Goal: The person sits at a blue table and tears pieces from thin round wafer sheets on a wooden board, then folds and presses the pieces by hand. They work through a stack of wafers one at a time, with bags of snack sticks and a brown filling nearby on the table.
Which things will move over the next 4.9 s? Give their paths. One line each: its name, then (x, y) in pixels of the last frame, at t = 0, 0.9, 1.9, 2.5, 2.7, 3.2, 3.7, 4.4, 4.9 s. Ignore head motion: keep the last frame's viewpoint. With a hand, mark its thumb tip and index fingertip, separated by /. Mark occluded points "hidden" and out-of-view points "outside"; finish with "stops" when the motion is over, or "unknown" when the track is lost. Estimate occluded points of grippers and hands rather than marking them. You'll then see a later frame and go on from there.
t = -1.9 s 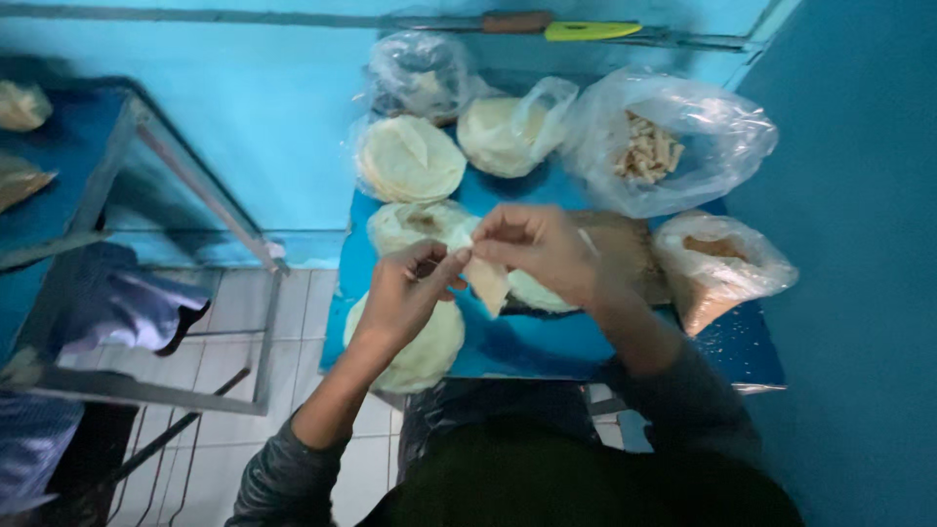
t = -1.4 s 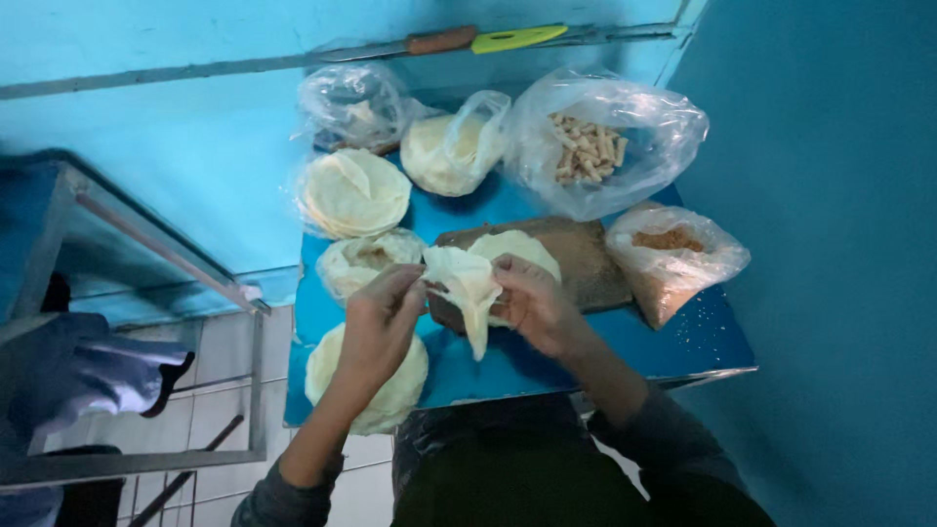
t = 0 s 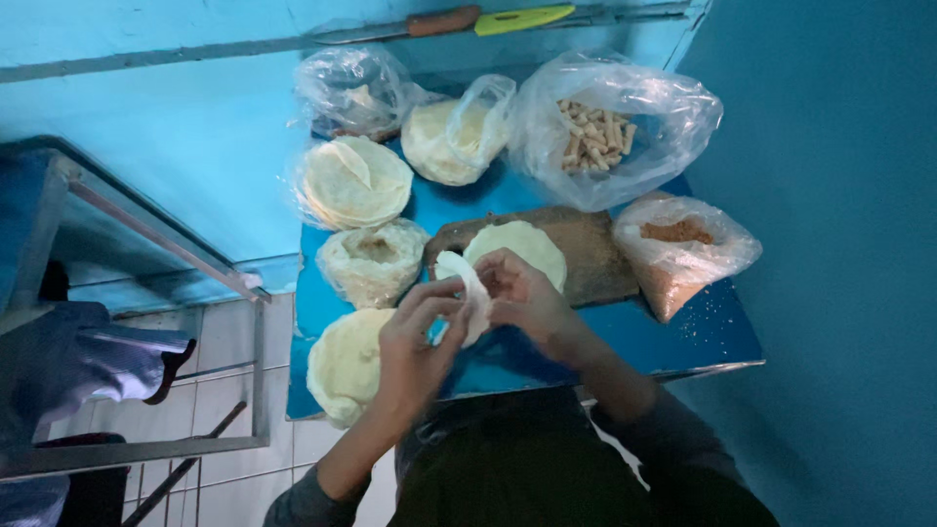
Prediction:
thin round wafer sheet: (466, 296) (467, 281) (429, 286) (406, 301) (380, 299) (362, 313) (296, 325) (347, 334) (224, 329)
left hand: (462, 315)/(458, 309) (442, 322)/(414, 304) (397, 283)/(419, 269) (365, 303)/(387, 282) (345, 318)/(360, 296) (346, 332)/(362, 304) (274, 330)/(297, 307) (271, 329)/(304, 313) (174, 308)/(208, 294)
right hand: (488, 311)/(479, 279) (526, 257)/(517, 248) (514, 243)/(513, 208) (447, 284)/(439, 272) (445, 283)/(440, 272) (409, 343)/(415, 318) (443, 302)/(433, 288) (448, 307)/(447, 298) (505, 277)/(508, 268)

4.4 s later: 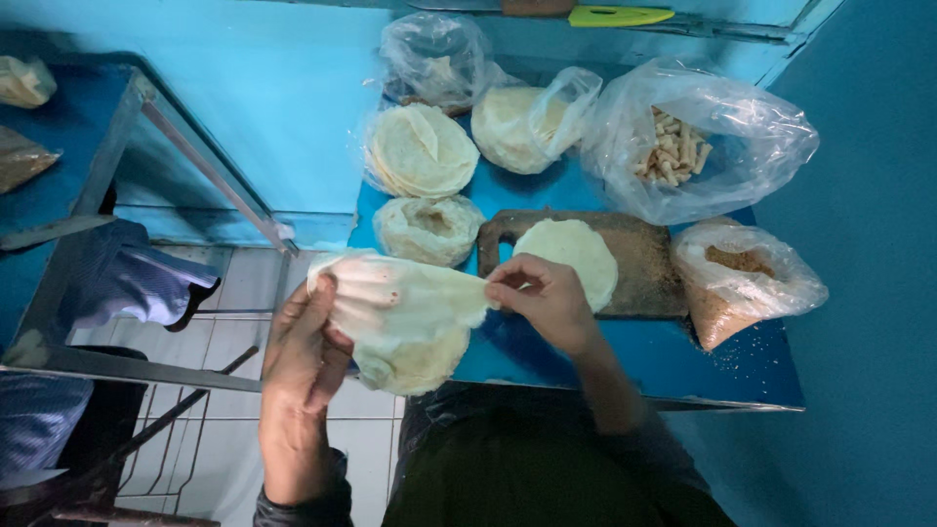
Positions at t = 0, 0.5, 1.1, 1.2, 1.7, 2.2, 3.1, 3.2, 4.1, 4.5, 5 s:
thin round wafer sheet: (395, 297) (282, 268) (441, 283) (480, 300) (561, 206) (551, 271) (557, 270) (556, 270) (568, 273) stops
thin round wafer sheet: hidden hidden hidden hidden (408, 326) (408, 326) (408, 326) (408, 326) (403, 336) (420, 331) (515, 287)
left hand: (322, 278)/(354, 268) (235, 240)/(266, 233) (463, 250)/(452, 265) (510, 263)/(512, 249) (516, 225)/(535, 212) (515, 313)/(528, 283) (532, 358)/(557, 309) (532, 363)/(556, 311) (282, 359)/(277, 332) (429, 352)/(401, 294) (492, 264)/(492, 265)
right hand: (492, 291)/(491, 282) (555, 273)/(559, 264) (498, 303)/(533, 225) (523, 303)/(532, 212) (609, 228)/(608, 218) (593, 307)/(589, 297) (601, 251)/(609, 231) (601, 257)/(606, 235) (438, 348)/(432, 333) (462, 297)/(461, 289) (562, 252)/(548, 235)

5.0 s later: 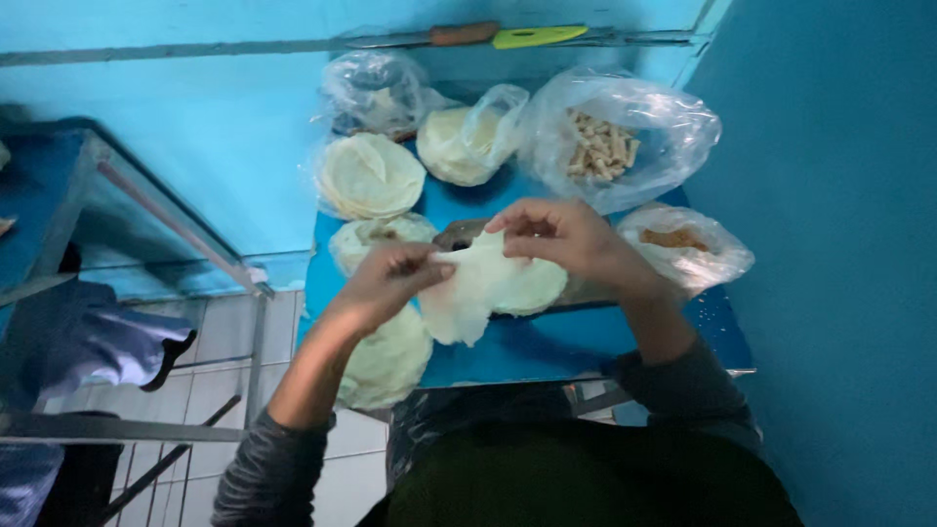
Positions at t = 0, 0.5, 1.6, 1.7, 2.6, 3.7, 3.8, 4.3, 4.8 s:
thin round wafer sheet: (468, 288) (511, 264) (518, 267) (520, 268) (520, 258) stops
small bunch of wafer sheets: hidden hidden hidden hidden (374, 352) (377, 347) (377, 350) (538, 279) (413, 319)
stack of round wafer sheets: (381, 356) (381, 356) (381, 356) (381, 356) (381, 356) (358, 361) (362, 366) (378, 343) (336, 336)
left hand: (449, 272)/(450, 274) (488, 302)/(502, 284) (522, 350)/(528, 294) (518, 350)/(523, 296) (254, 409)/(240, 393) (398, 389)/(385, 380) (403, 380)/(392, 373) (360, 357)/(373, 349) (343, 321)/(410, 307)
right hand: (509, 250)/(494, 237) (549, 293)/(538, 281) (545, 248)/(550, 234) (550, 240)/(551, 227) (401, 377)/(398, 365) (391, 338)/(392, 336) (401, 342)/(398, 341) (570, 251)/(553, 242) (425, 374)/(412, 358)

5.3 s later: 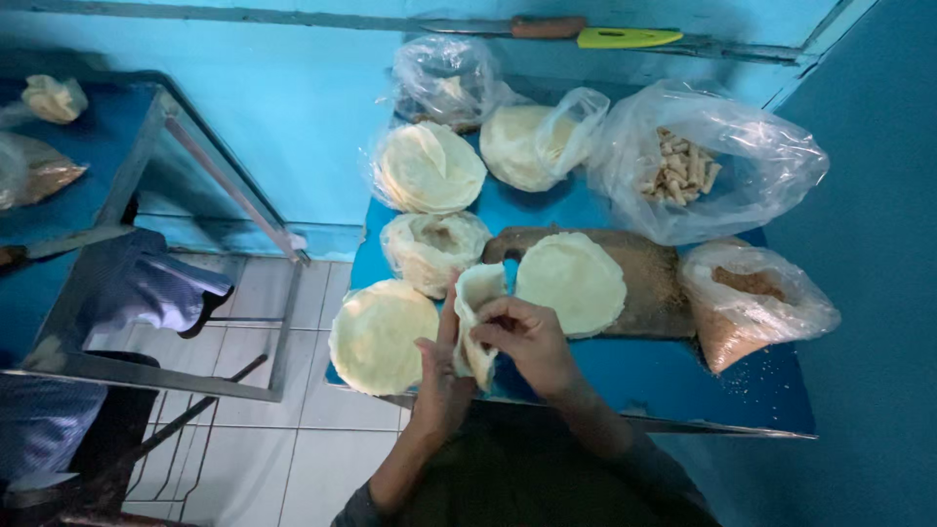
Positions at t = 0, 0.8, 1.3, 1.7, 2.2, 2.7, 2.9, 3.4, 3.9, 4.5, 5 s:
small bunch of wafer sheets: (477, 322) (469, 326) (473, 330) (489, 333) (526, 376) (484, 339) (491, 319) (489, 330) (480, 339) (474, 353) (496, 365)
left hand: (415, 337)/(456, 277) (463, 351)/(466, 301) (468, 348)/(461, 293) (478, 352)/(481, 335) (428, 339)/(469, 316) (470, 348)/(475, 338) (504, 370)/(499, 336) (483, 372)/(479, 341) (481, 374)/(478, 355) (477, 373)/(469, 351) (481, 390)/(485, 375)
right hand: (475, 334)/(473, 324) (478, 337)/(478, 328) (488, 330)/(487, 324) (515, 323)/(511, 322) (543, 313)/(537, 320) (561, 303)/(561, 284) (508, 343)/(508, 315) (508, 361)/(501, 341) (501, 368)/(497, 360) (484, 369)/(482, 358) (502, 363)/(506, 340)

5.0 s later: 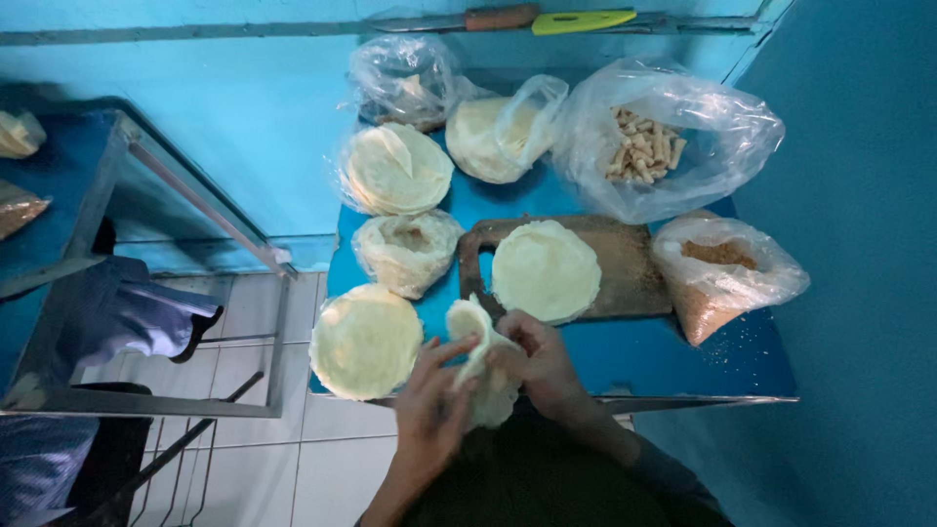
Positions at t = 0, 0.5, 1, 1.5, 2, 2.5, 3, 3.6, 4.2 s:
thin round wafer sheet: hidden hidden hidden (490, 335) (482, 348) (603, 334) (540, 269) stops
small bunch of wafer sheets: (485, 359) (480, 357) (458, 361) (438, 344) (367, 329) (387, 349) (372, 341) stops
left hand: (472, 385)/(474, 369) (467, 386)/(467, 348) (447, 360)/(442, 330) (420, 351)/(417, 328) (316, 339)/(323, 306) (359, 329)/(331, 318) (510, 294)/(511, 289) (505, 241)/(499, 237) (499, 241)/(503, 222)
right hand: (492, 356)/(494, 333) (490, 347)/(493, 325) (503, 338)/(493, 326) (482, 329)/(475, 305) (513, 330)/(515, 308) (621, 317)/(621, 294) (578, 277)/(567, 244) (560, 239)/(560, 212) (566, 238)/(570, 214)

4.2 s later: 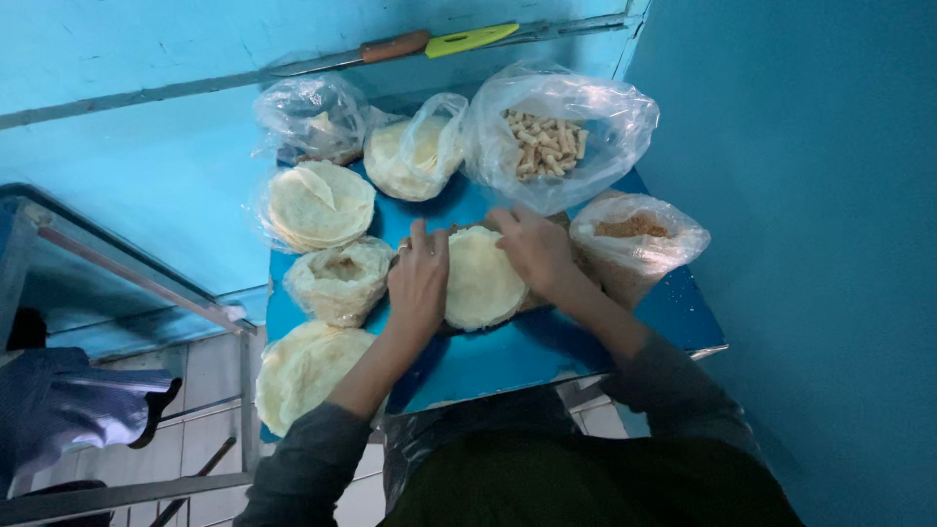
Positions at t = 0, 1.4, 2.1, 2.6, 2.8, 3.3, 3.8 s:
small bunch of wafer sheets: (313, 376) (313, 376) (326, 388) (331, 354) (331, 354) (395, 337) (376, 358)
left hand: (438, 259)/(438, 241) (436, 290)/(446, 271) (200, 427)/(195, 410) (325, 453)/(334, 434) (353, 403)/(337, 378) (387, 368)/(378, 333) (362, 368)/(372, 359)
right hand: (499, 245)/(497, 222) (510, 340)/(494, 317) (401, 419)/(383, 394) (378, 330)/(379, 330) (385, 329)/(384, 329) (421, 339)/(418, 326) (393, 366)/(392, 354)

